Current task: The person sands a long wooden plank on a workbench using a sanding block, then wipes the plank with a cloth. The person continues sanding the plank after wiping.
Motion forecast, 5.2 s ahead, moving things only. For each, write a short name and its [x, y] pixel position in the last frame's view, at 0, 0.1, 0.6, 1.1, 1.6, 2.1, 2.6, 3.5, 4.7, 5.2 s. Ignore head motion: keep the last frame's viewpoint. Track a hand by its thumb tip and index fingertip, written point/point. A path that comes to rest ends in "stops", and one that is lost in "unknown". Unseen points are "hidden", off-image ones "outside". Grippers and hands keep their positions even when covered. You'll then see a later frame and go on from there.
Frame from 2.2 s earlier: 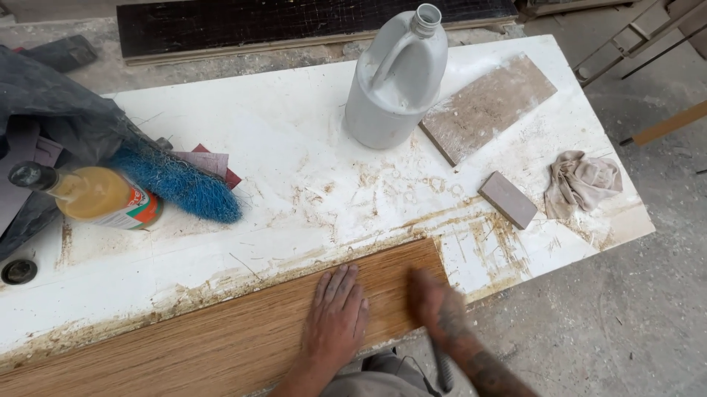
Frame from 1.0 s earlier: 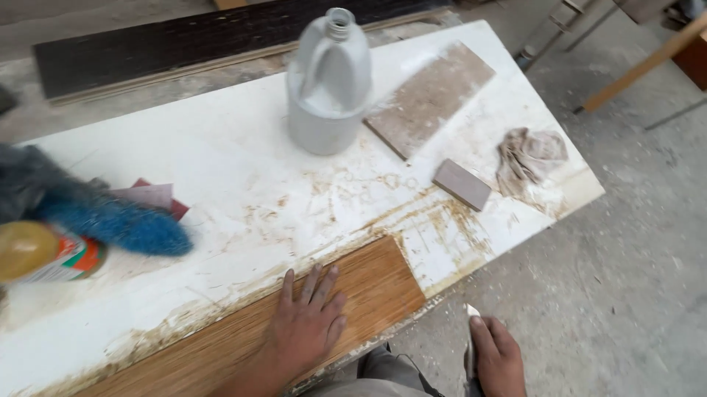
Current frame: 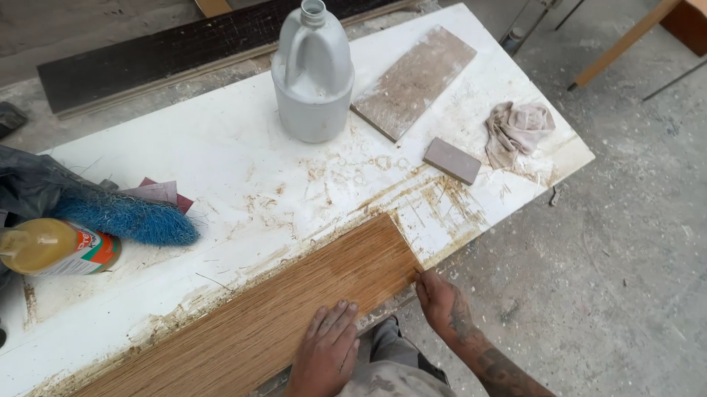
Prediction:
small metal knife with dark handle: [421, 276] [377, 302] hidden hidden hidden hidden hidden hidden hidden hidden
left hand: [357, 343]/[359, 319] [357, 341]/[358, 318] [355, 341]/[357, 327] [356, 342]/[356, 325] [356, 342]/[356, 329] [355, 343]/[354, 333] stops
right hand: [417, 289]/[422, 302] [389, 305]/[392, 312] [403, 294]/[407, 294] [408, 295]/[405, 292] [379, 309]/[375, 295] [395, 280]/[396, 302] [399, 285]/[401, 294] [395, 294]/[396, 296] [418, 289]/[421, 295] [390, 317]/[386, 307]

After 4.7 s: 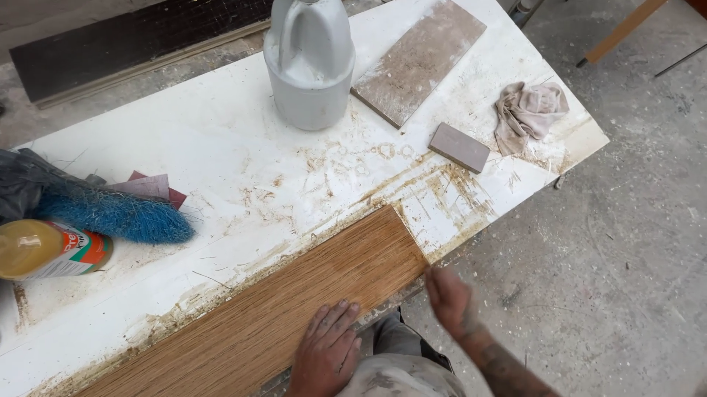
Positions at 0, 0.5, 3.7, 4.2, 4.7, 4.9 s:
left hand: [358, 341]/[359, 332] [358, 342]/[358, 334] outside outside outside outside
right hand: [424, 285]/[427, 292] [396, 314]/[391, 303] unknown

